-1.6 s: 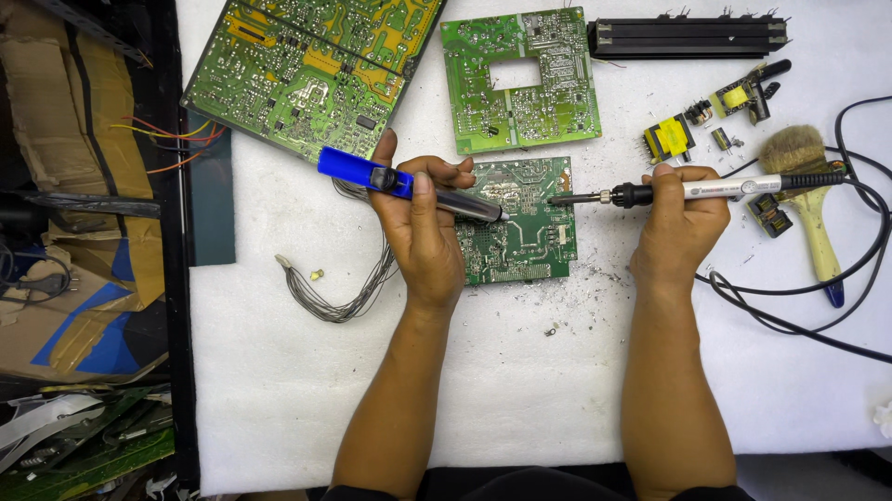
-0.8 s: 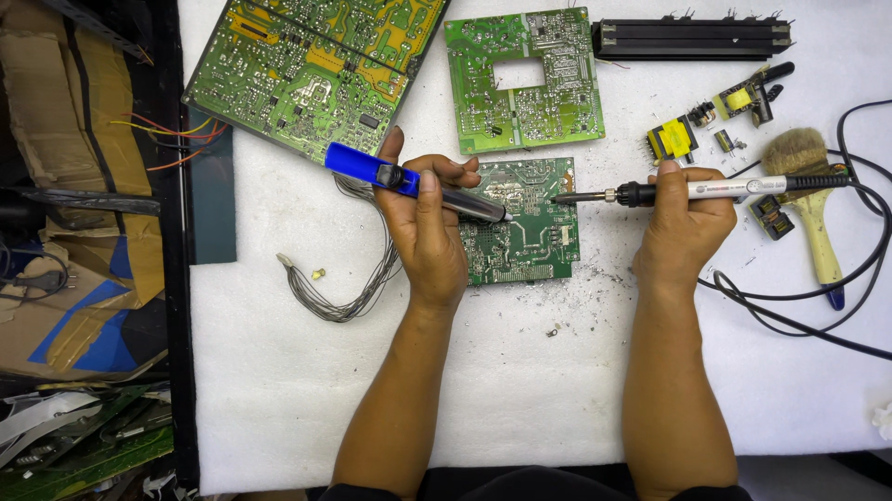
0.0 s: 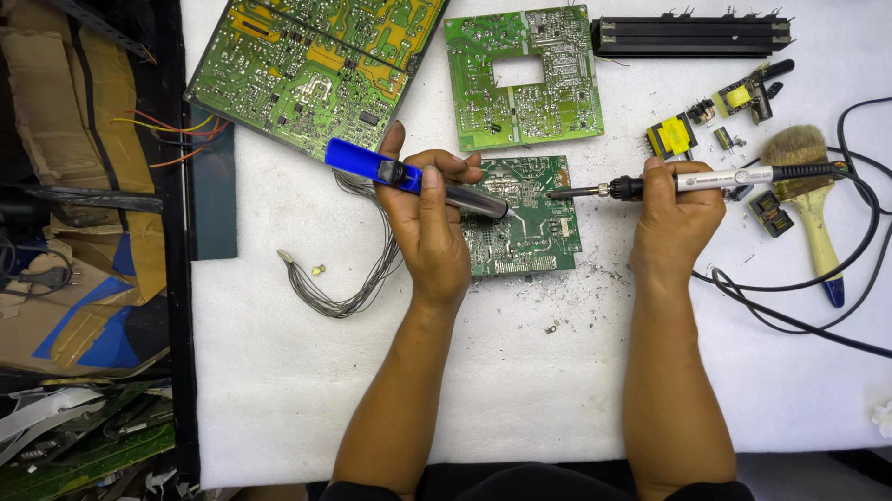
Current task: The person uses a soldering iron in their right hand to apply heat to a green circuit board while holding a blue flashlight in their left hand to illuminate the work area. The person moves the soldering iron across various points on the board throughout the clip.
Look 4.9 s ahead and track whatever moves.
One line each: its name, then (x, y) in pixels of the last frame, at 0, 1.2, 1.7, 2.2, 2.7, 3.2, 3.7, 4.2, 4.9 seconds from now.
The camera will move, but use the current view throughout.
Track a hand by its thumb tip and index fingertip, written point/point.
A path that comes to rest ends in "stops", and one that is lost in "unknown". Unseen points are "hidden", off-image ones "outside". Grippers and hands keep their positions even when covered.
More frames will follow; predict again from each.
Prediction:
soldering iron with white handle: (693, 182) (689, 175) (687, 175) (697, 183) (700, 184) (695, 186) (693, 186) (692, 192) (688, 207)
blue and silver desoldering pump: (418, 181) (459, 166) (464, 162) (483, 162) (434, 180) (423, 174) (457, 166) (469, 160) (469, 159)
left hand: (429, 174)/(397, 132) (471, 155)/(430, 121) (478, 150)/(439, 119) (501, 152)/(464, 115) (348, 193)/(458, 172) (400, 154)/(398, 114) (435, 158)/(444, 123) (455, 156)/(458, 119) (460, 153)/(459, 119)
right hand: (654, 161)/(658, 175) (641, 159)/(648, 162) (639, 165)/(649, 166) (664, 161)/(670, 166) (675, 164)/(678, 169) (668, 165)/(670, 172) (661, 165)/(663, 173) (647, 173)/(656, 185) (633, 180)/(645, 195)

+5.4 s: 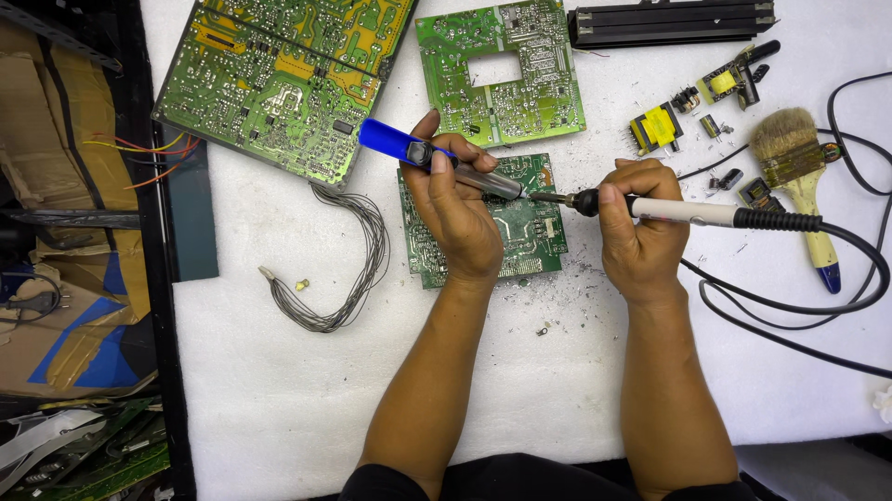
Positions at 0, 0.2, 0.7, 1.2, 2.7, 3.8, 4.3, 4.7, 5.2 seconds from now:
soldering iron with white handle: (666, 209) (666, 213) (714, 188) (716, 180) (698, 178) (703, 180) (701, 183) (699, 192) (698, 194)
blue and silver desoldering pump: (445, 164) (446, 164) (467, 158) (377, 206) (449, 172) (472, 171) stops
left hand: (438, 158)/(431, 121) (440, 158)/(434, 121) (485, 158)/(468, 116) (274, 224)/(396, 218) (432, 155)/(433, 116) (467, 163)/(461, 121) (483, 163)/(469, 122) (483, 164)/(469, 120) (498, 164)/(471, 122)
right hand: (607, 183)/(613, 197) (607, 186)/(611, 201) (687, 161)/(683, 173) (709, 153)/(690, 176) (666, 153)/(654, 177) (668, 160)/(659, 177) (648, 166)/(649, 187) (638, 168)/(642, 192) (631, 174)/(638, 195)

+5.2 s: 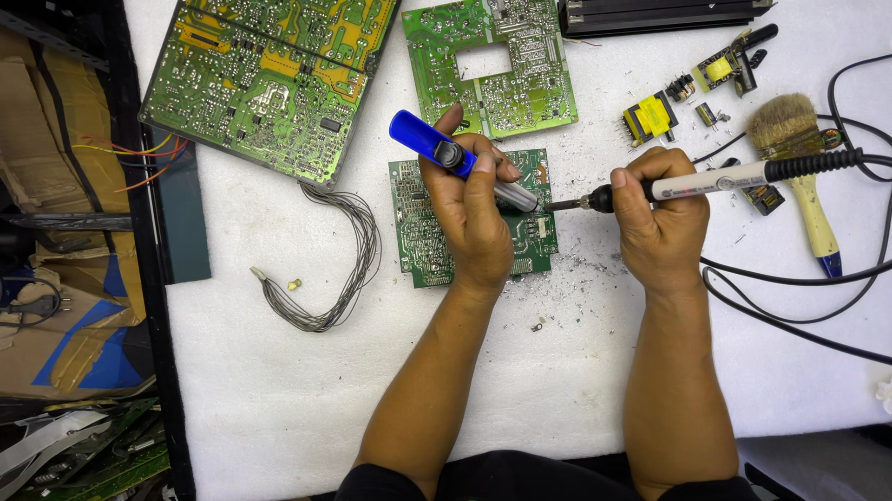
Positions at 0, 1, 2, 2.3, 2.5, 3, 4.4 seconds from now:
soldering iron with white handle: (691, 184) (711, 172) (670, 169) (655, 174) (664, 191) (628, 197) (629, 226)
blue and silver desoldering pump: (466, 164) (358, 211) (360, 163) (332, 197) (319, 207) (333, 211) (361, 215)
left hand: (484, 158)/(456, 116) (260, 236)/(392, 220) (370, 151)/(338, 106) (336, 188)/(295, 142) (309, 198)/(287, 154) (331, 196)/(319, 157) (360, 201)/(358, 166)
right hand: (623, 165)/(630, 187) (684, 144)/(670, 170) (627, 156)/(633, 161) (616, 164)/(619, 168) (635, 174)/(626, 189) (608, 176)/(595, 187) (590, 211)/(587, 220)

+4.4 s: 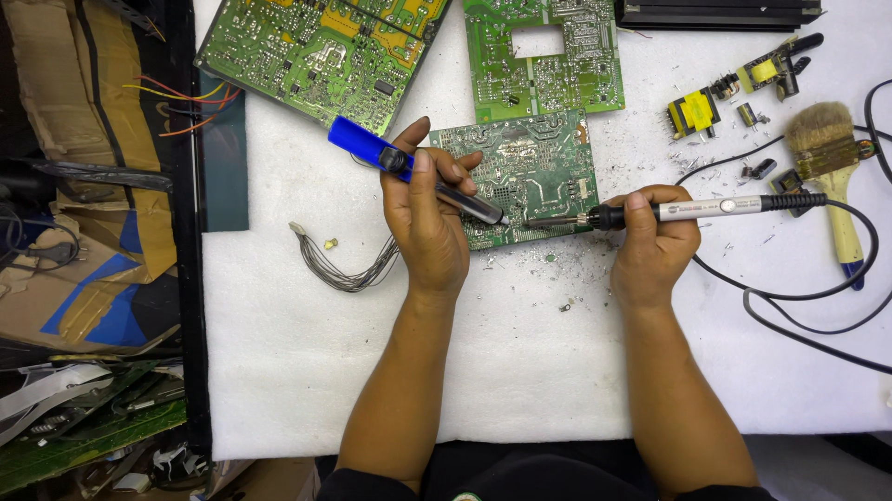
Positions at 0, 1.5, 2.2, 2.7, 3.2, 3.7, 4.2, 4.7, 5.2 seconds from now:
soldering iron with white handle: (672, 212) (667, 215) (667, 221) (696, 210) (689, 205) (664, 208) (642, 222) (634, 224) (631, 233)
blue and silver desoldering pump: (418, 173) (426, 178) (430, 181) (458, 188) (335, 218) (327, 193) (387, 176) stops
left hand: (421, 156)/(420, 124) (435, 165)/(436, 132) (439, 168)/(439, 134) (478, 182)/(478, 148) (231, 254)/(357, 233) (284, 175)/(300, 127) (357, 165)/(379, 130) (361, 165)/(384, 128) (368, 166)/(388, 131)
right hand: (634, 194)/(629, 204) (618, 199)/(624, 207) (609, 207)/(623, 213) (654, 189)/(659, 196) (675, 185)/(655, 198) (644, 196)/(636, 196) (617, 210)/(612, 212) (607, 213)/(601, 214) (600, 222)/(604, 219)

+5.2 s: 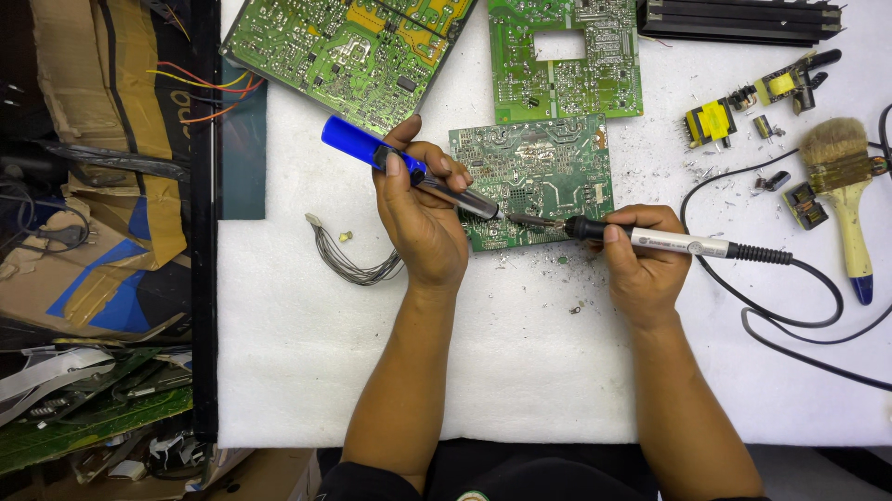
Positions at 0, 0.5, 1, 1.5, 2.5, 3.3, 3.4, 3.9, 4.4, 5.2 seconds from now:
soldering iron with white handle: (645, 238) (642, 242) (686, 222) (688, 213) (638, 236) (626, 235) stops
blue and silver desoldering pump: (414, 171) (415, 171) (435, 171) (364, 190) (373, 183) (350, 171) stops
left hand: (392, 159)/(412, 126) (398, 160)/(414, 126) (446, 165)/(445, 131) (274, 230)/(387, 184) (343, 163)/(372, 129) (305, 164)/(337, 131) (306, 163)/(340, 133) stops
right hand: (615, 226)/(618, 224) (607, 231)/(614, 228) (667, 208)/(658, 212) (688, 198)/(665, 203) (607, 224)/(604, 225) (595, 219)/(595, 221) (597, 218)/(595, 222) (589, 219)/(592, 223) (591, 223)/(597, 222) (584, 221)/(594, 216)

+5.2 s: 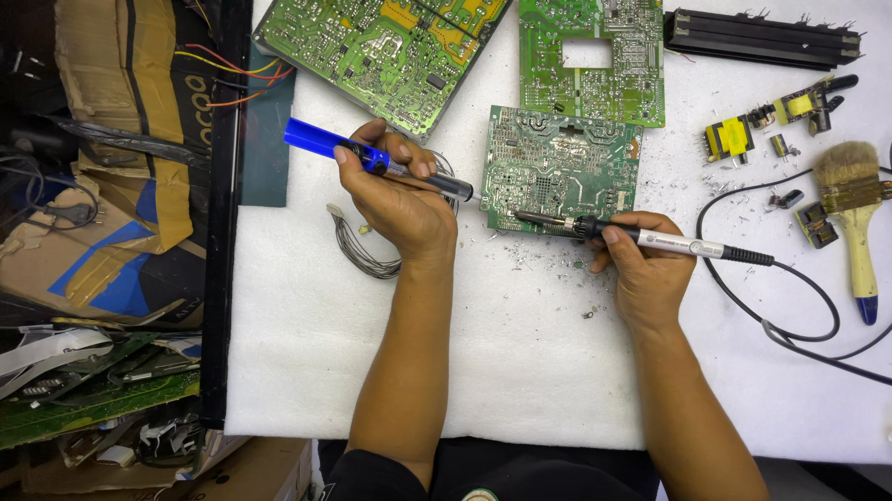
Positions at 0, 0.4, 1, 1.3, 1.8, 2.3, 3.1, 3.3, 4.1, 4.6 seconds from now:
soldering iron with white handle: (643, 238) (642, 236) (645, 244) (642, 253) (640, 257) (647, 239) (652, 223) stops
right hand: (604, 226)/(614, 222) (603, 228)/(613, 222) (605, 227)/(613, 224) (592, 236)/(605, 231) (594, 232)/(604, 232) (593, 214)/(606, 218) (605, 195)/(608, 212) (605, 194)/(608, 211) (601, 208)/(609, 215) (592, 217)/(601, 213)

